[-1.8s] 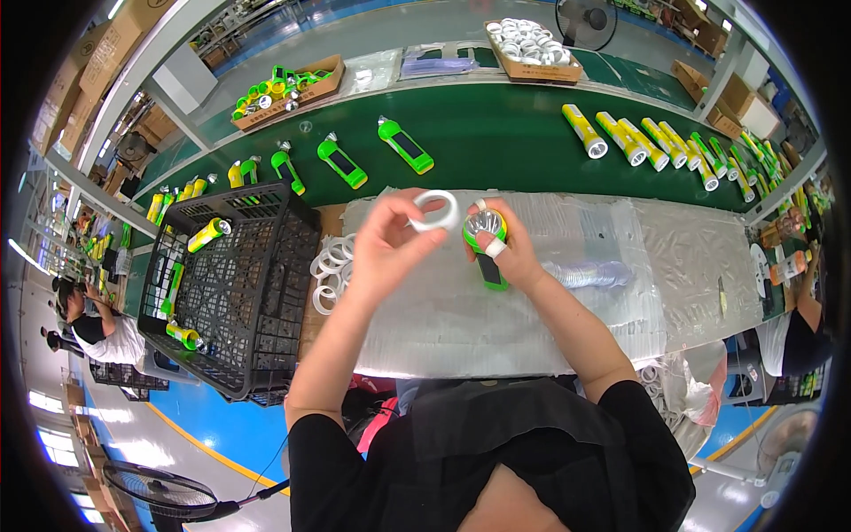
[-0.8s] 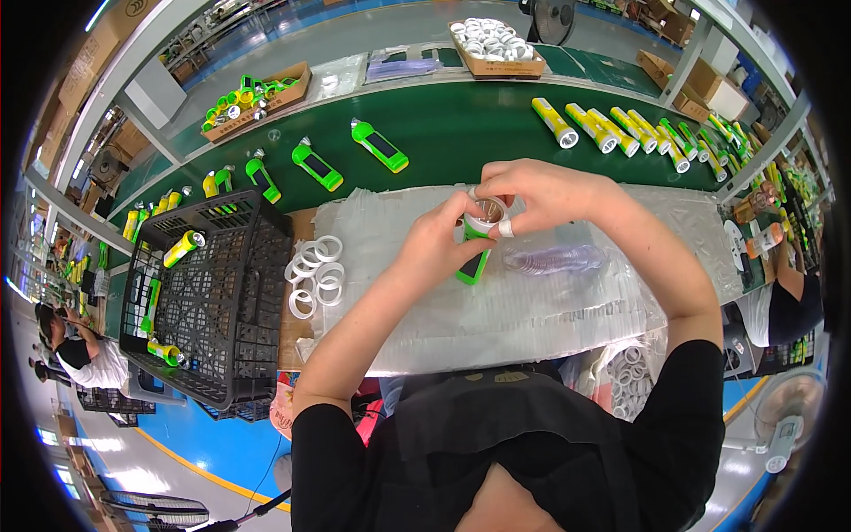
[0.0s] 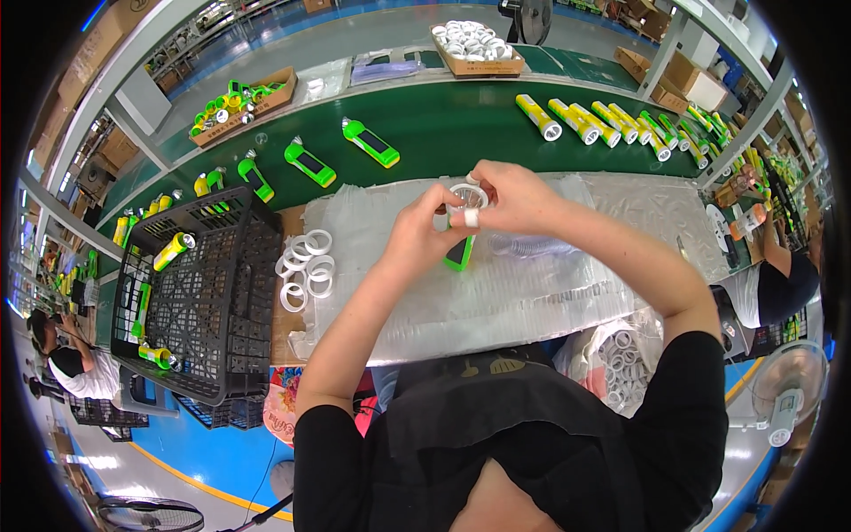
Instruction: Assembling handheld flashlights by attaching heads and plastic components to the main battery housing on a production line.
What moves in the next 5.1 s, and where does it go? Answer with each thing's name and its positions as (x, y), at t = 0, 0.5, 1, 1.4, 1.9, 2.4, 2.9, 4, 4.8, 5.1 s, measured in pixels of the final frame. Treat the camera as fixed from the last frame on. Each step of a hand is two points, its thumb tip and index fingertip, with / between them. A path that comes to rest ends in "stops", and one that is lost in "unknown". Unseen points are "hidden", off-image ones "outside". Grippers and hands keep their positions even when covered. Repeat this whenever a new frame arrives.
green and yellow flashlight: (461, 239) (444, 279) (459, 160) (496, 122) (518, 122) stops
green and yellow flashlight: (371, 142) (371, 142) (371, 142) (372, 149) (471, 250) (463, 306) (497, 303) (449, 298) (425, 250) (426, 253)
white plastic ring: (465, 201) (434, 230) (449, 161) (502, 144) (523, 138) stops
white plastic ring: hidden hidden hidden hidden hidden hidden hidden hidden (410, 173) (437, 186)
left hand: (472, 228)/(455, 203) (459, 233)/(452, 215) (414, 141)/(397, 124) (398, 153)/(384, 144) (435, 249)/(426, 231) (431, 229)/(437, 217) (485, 253)/(497, 228) (426, 266)/(441, 248) (416, 197)/(407, 189) (448, 209)/(430, 194)
right hand: (459, 220)/(477, 186) (432, 297)/(428, 286) (464, 181)/(452, 149) (520, 132)/(507, 118) (461, 222)/(453, 216) (445, 297)/(433, 274) (496, 263)/(479, 249) (427, 266)/(413, 256) (406, 241)/(399, 221) (403, 245)/(399, 226)

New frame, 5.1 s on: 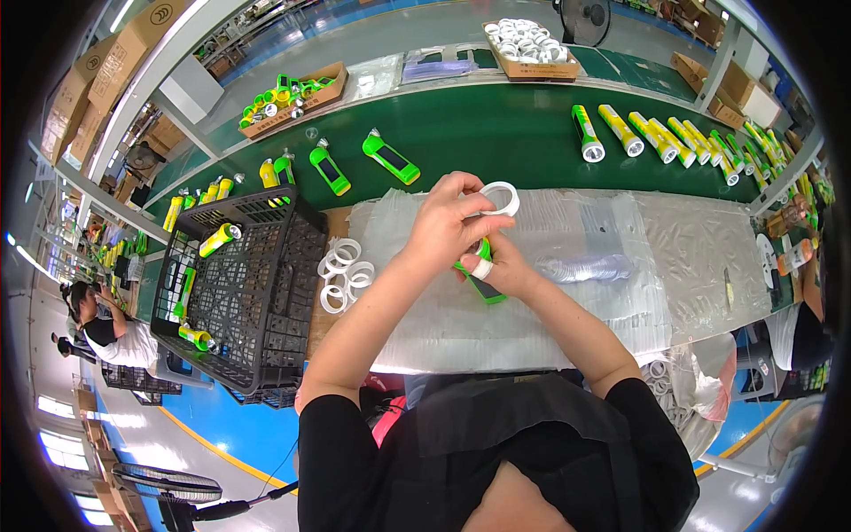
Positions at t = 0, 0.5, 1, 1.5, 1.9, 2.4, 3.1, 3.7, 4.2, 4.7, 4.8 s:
green and yellow flashlight: (481, 269) (482, 267) (489, 268) (494, 273) (493, 274) (492, 269) (490, 264) (458, 259) (463, 307) (490, 136) (497, 141)
white plastic ring: (497, 199) (459, 231) (486, 233) (499, 234) (503, 236) (504, 224) (498, 224) (447, 228) (433, 278) (484, 162) (491, 163)
left hand: (507, 226)/(490, 208) (466, 258)/(462, 234) (491, 266)/(481, 229) (509, 258)/(490, 234) (513, 259)/(499, 233) (513, 248)/(500, 225) (508, 241)/(492, 220) (461, 248)/(437, 225) (450, 290)/(456, 262) (428, 174)/(420, 145) (417, 179)/(409, 154)
right hand: (459, 259)/(456, 237) (467, 248)/(458, 229) (500, 252)/(496, 219) (500, 251)/(508, 221) (505, 267)/(502, 223) (503, 230)/(533, 206) (495, 236)/(504, 203) (481, 193)/(473, 195) (427, 332)/(431, 320) (486, 154)/(470, 137) (496, 163)/(482, 143)

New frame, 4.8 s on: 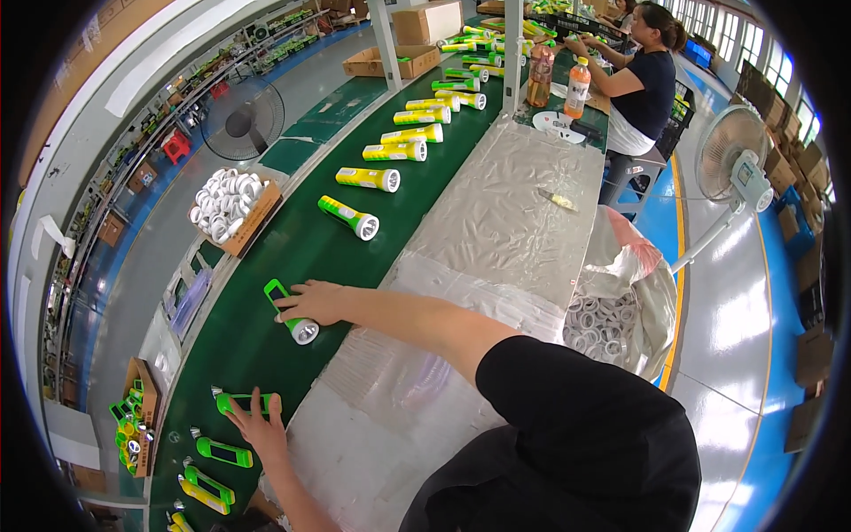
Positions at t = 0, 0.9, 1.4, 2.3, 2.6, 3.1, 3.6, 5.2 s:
green and yellow flashlight: (290, 310) (291, 355) stops
green and yellow flashlight: (246, 404) (436, 459) (467, 483) (473, 439) (465, 450) (435, 513) (363, 493) (389, 504)
white plastic ring: (304, 331) (308, 392) stops
left hand: (276, 401)/(249, 388) (362, 452)/(342, 440) (431, 457)/(434, 440) (419, 399)/(389, 379) (413, 424)/(392, 398) (403, 487)/(396, 460) (330, 515)/(304, 496) (394, 441)/(363, 439)
right hand: (308, 323)/(282, 321) (406, 430)/(385, 432) (428, 463)/(409, 456) (444, 393)/(420, 390) (435, 415)/(414, 407) (407, 486)/(387, 477) (344, 462)/(323, 444) (383, 450)/(361, 435)

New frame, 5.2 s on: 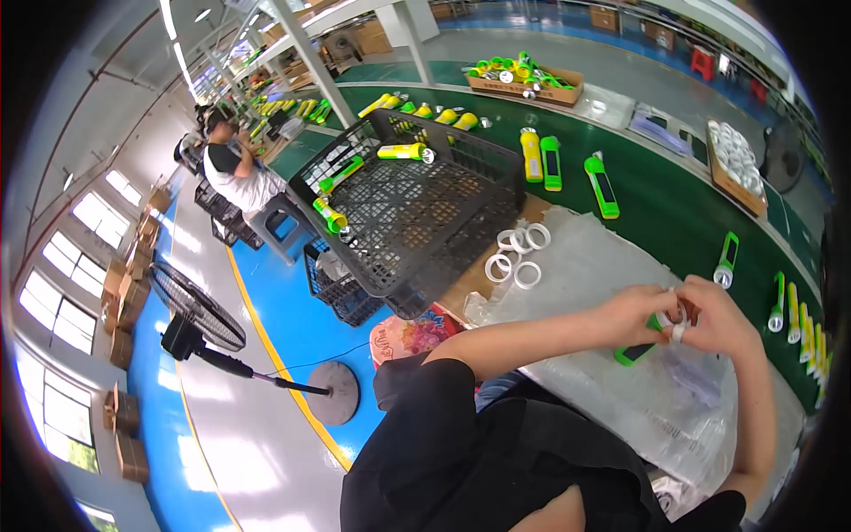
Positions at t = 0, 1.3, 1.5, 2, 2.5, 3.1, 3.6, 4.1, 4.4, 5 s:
green and yellow flashlight: (648, 338) (649, 335) (650, 336) (644, 375) (700, 241) (734, 263) stops
green and yellow flashlight: (601, 186) (601, 186) (601, 186) (601, 186) (609, 193) (650, 350) (625, 397) (669, 412) (666, 408) (623, 368)
white plastic ring: (678, 313) (679, 308) (677, 310) (661, 355) (690, 249) (728, 275) stops
left hand: (662, 342)/(671, 315) (662, 334)/(674, 308) (666, 336)/(676, 312) (653, 388)/(665, 364) (627, 221)/(623, 197) (635, 301)/(641, 282) (643, 378)/(668, 357) (663, 362)/(681, 332) (657, 357)/(676, 331) (630, 331)/(645, 328)
right hand: (671, 333)/(683, 314) (664, 325)/(682, 303) (663, 324)/(681, 298) (604, 407)/(599, 359) (713, 249)/(704, 227) (665, 319)/(653, 311) (623, 361)/(616, 345) (691, 387)/(682, 370) (687, 380)/(675, 364) (630, 331)/(622, 315)

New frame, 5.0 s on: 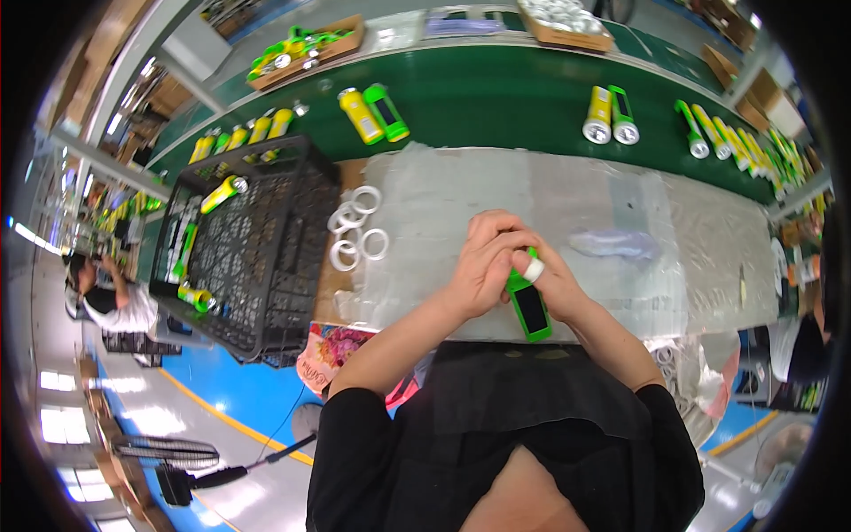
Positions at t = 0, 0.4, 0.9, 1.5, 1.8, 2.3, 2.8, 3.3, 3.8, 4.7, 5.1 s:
green and yellow flashlight: (527, 295) (512, 227) (517, 232) (528, 239) (529, 243) (520, 247) (521, 243) (511, 153) (553, 77) (570, 92) (570, 92)
green and yellow flashlight: (386, 113) (386, 113) (386, 113) (386, 113) (386, 113) (386, 113) (386, 113) (386, 113) (416, 109) (535, 299) (569, 308)
white plastic ring: hidden hidden (497, 183) (530, 195) (540, 206) (535, 200) (544, 200) (537, 143) (552, 131) (578, 108) (578, 108)
left hand: (512, 253)/(530, 237) (386, 201)/(376, 163) (504, 223)/(500, 188) (529, 242)/(529, 197) (542, 234)/(535, 200) (536, 231)/(534, 202) (540, 233)/(532, 176) (508, 180)/(510, 144) (431, 145)/(444, 129) (501, 202)/(533, 211) (562, 296)/(578, 254)
right hand: (513, 251)/(497, 236) (503, 197)/(497, 178) (495, 203)/(492, 179) (537, 218)/(533, 175) (554, 226)/(547, 198) (534, 223)/(555, 194) (541, 214)/(544, 183) (532, 135)/(534, 133) (532, 108)/(539, 104) (515, 293)/(499, 263) (541, 265)/(530, 245)

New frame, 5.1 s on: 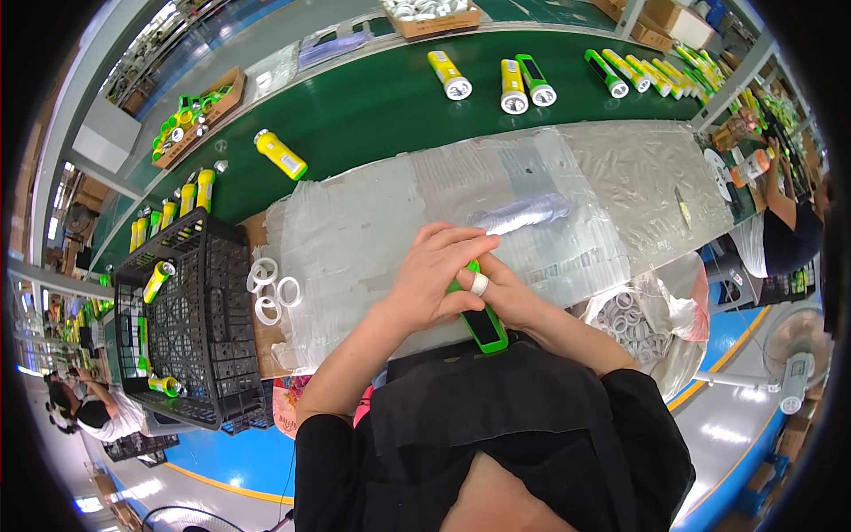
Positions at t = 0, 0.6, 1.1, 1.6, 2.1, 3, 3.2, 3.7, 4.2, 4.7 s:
green and yellow flashlight: (479, 311) (565, 285) (500, 280) (416, 303) (332, 270) (347, 272) (353, 277) (360, 287) (359, 298) (358, 305)
white plastic ring: hidden hidden hidden hidden hidden (355, 230) (385, 215) (392, 214) (401, 226) (396, 223)
stack of clear plastic lenses: (521, 214) (525, 213) (499, 216) (468, 235) (468, 235) (468, 235) (468, 235) (468, 235) (468, 235) hidden
left hand: (489, 289)/(494, 240) (504, 249)/(512, 196) (442, 248)/(438, 211) (415, 276)/(428, 241) (320, 291)/(304, 250) (369, 261)/(357, 229) (398, 251)/(380, 216) (410, 238)/(389, 215) (414, 248)/(396, 226) (414, 247)/(394, 227)
right hand: (460, 264)/(445, 245) (572, 249)/(543, 233) (521, 240)/(488, 227) (422, 277)/(409, 255) (360, 232)/(351, 213) (369, 237)/(353, 199) (403, 236)/(374, 200) (391, 233)/(408, 187) (401, 261)/(399, 209) (396, 260)/(410, 206)

